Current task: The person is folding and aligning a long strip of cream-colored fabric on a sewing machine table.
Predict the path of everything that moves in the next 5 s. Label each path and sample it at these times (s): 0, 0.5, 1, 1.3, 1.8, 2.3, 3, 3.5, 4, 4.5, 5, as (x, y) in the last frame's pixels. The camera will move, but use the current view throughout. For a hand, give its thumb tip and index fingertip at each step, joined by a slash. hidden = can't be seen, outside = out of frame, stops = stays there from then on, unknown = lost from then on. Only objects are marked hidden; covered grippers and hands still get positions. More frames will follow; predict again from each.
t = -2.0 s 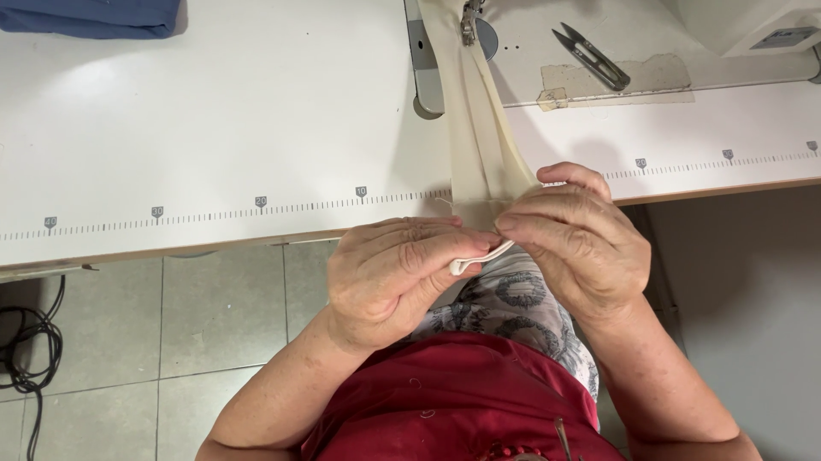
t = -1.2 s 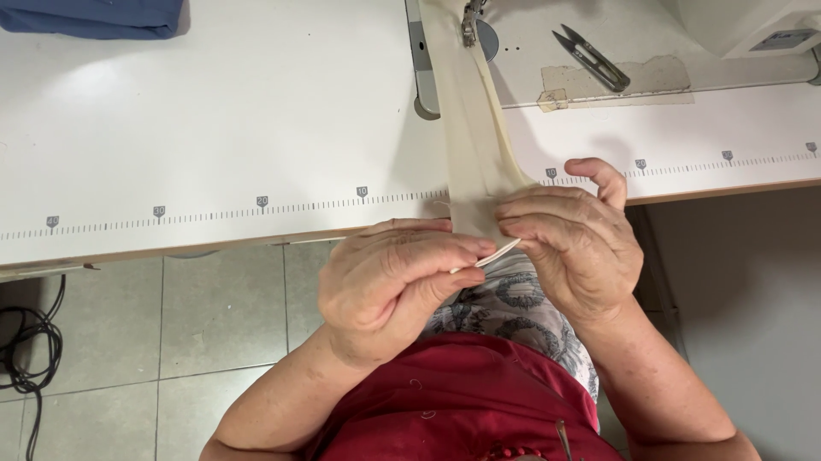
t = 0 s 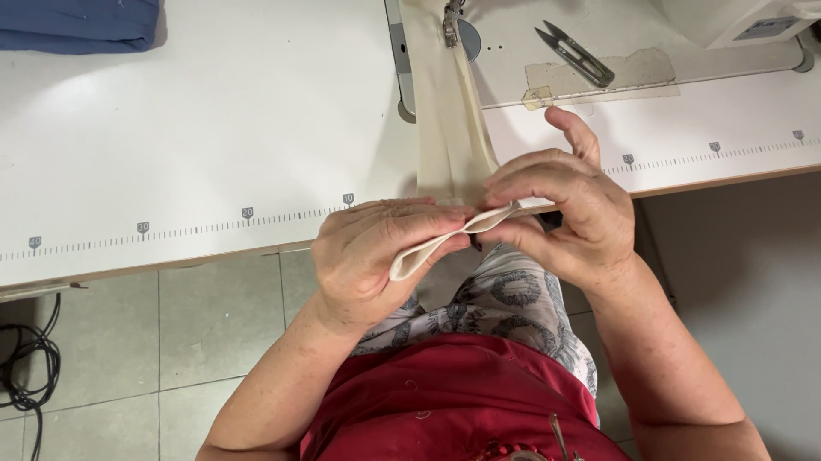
long cream fabric strip: (452, 147) (456, 145) (450, 138) (449, 137) (455, 151) (448, 147) (456, 97) (448, 89) (445, 92) (456, 153) (448, 133)
left hand: (474, 240)/(457, 217) (483, 254)/(464, 223) (470, 229)/(460, 203) (467, 224)/(462, 205) (474, 266)/(476, 247) (467, 260)/(470, 252) (453, 222)/(483, 165) (449, 214)/(471, 155) (445, 214)/(469, 151) (442, 196)/(463, 132) (441, 171)/(457, 109)
right hand: (480, 236)/(495, 196) (492, 228)/(487, 216) (484, 210)/(497, 192) (482, 217)/(489, 183) (488, 220)/(493, 213) (481, 226)/(478, 230) (496, 224)/(482, 222) (493, 209)/(482, 212) (496, 201)/(484, 206) (489, 185)/(481, 189) (480, 165)/(471, 163)

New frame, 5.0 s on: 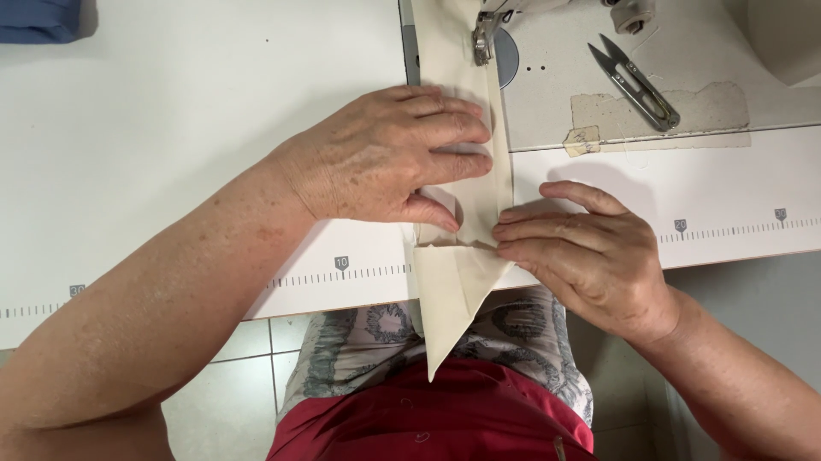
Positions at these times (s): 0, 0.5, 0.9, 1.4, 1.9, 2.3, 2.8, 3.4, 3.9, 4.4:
long cream fabric strip: (472, 199) (466, 172) (461, 153) (459, 149) (445, 135) (443, 113) (441, 126) (439, 47) (446, 59) (445, 65)
left hand: (458, 237)/(485, 164) (451, 203)/(478, 138) (450, 172)/(475, 119) (450, 145)/(472, 110) (439, 113)/(466, 98) (435, 60)/(445, 57) (455, 93)/(450, 64) (459, 171)/(457, 119) (445, 140)/(438, 145) (420, 159)/(435, 171)
right hand: (513, 254)/(501, 248) (500, 225)/(493, 219) (499, 205)/(490, 198) (494, 185)/(489, 178) (486, 159)/(488, 160) (482, 140)/(485, 139) (477, 119)/(483, 118) (482, 106)/(491, 104) (479, 116)/(486, 114) (499, 123)/(486, 121)

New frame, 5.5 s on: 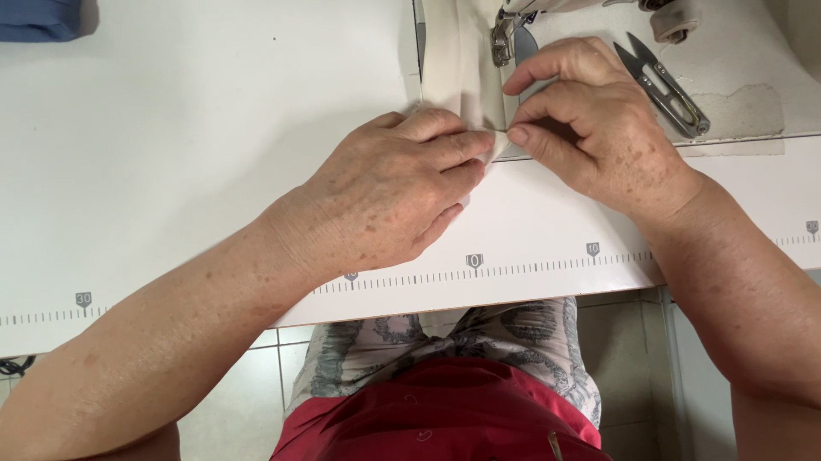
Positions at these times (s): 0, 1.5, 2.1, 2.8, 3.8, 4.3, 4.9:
long cream fabric strip: (462, 77) (464, 74) (464, 67) (467, 62) (463, 35) (466, 8) outside
left hand: (461, 201)/(474, 165) (452, 153)/(499, 142) (445, 152)/(498, 141) (446, 162)/(502, 146) (457, 136)/(501, 112) (451, 102)/(492, 84) (449, 69)/(486, 57)
right hand: (509, 129)/(526, 128) (514, 125)/(527, 136) (547, 119)/(521, 138) (541, 110)/(520, 146) (554, 76)/(517, 98) (578, 69)/(512, 71) (643, 34)/(628, 10)

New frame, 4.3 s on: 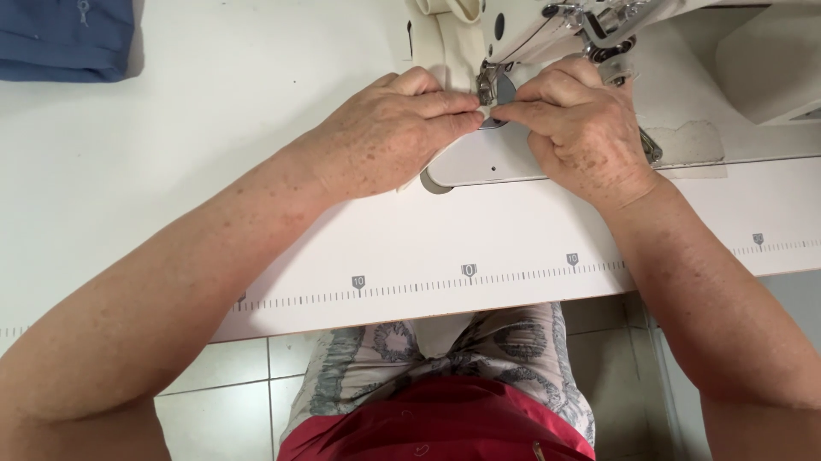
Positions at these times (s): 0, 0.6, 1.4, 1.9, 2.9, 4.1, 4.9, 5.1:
long cream fabric strip: (457, 58) (458, 34) (447, 26) (444, 19) (399, 69) (377, 148) (429, 174) (431, 203)
metal thread snips: (648, 145) (632, 127) (612, 104) (605, 101) (590, 117) (519, 136) (567, 166) (567, 166)
left hand: (446, 132)/(479, 117) (443, 106)/(473, 96) (440, 100)/(467, 78) (430, 86)/(453, 71) (353, 83)/(371, 85) (382, 121)/(351, 135) (448, 123)/(417, 156) (447, 115)/(411, 118)
right hand: (549, 106)/(496, 107) (601, 79)/(587, 61) (597, 116)/(613, 99) (597, 114)/(609, 90) (562, 121)/(568, 119) (500, 136)/(525, 146) (422, 247)/(452, 199) (452, 242)/(456, 218)

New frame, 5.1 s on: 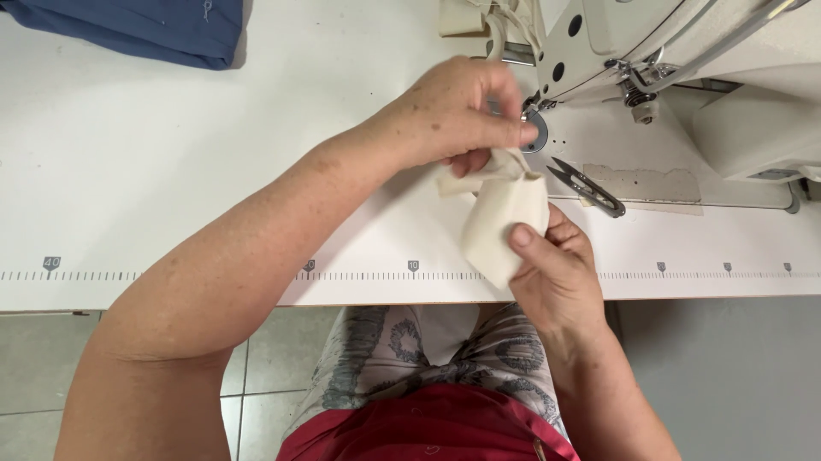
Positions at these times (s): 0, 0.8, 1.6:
long cream fabric strip: (504, 199) (562, 206) (565, 188)
left hand: (533, 131)/(507, 129) (520, 179)/(573, 175) (553, 205)/(553, 194)
right hand: (515, 233)/(516, 216) (583, 230)/(562, 244) (599, 216)/(609, 198)

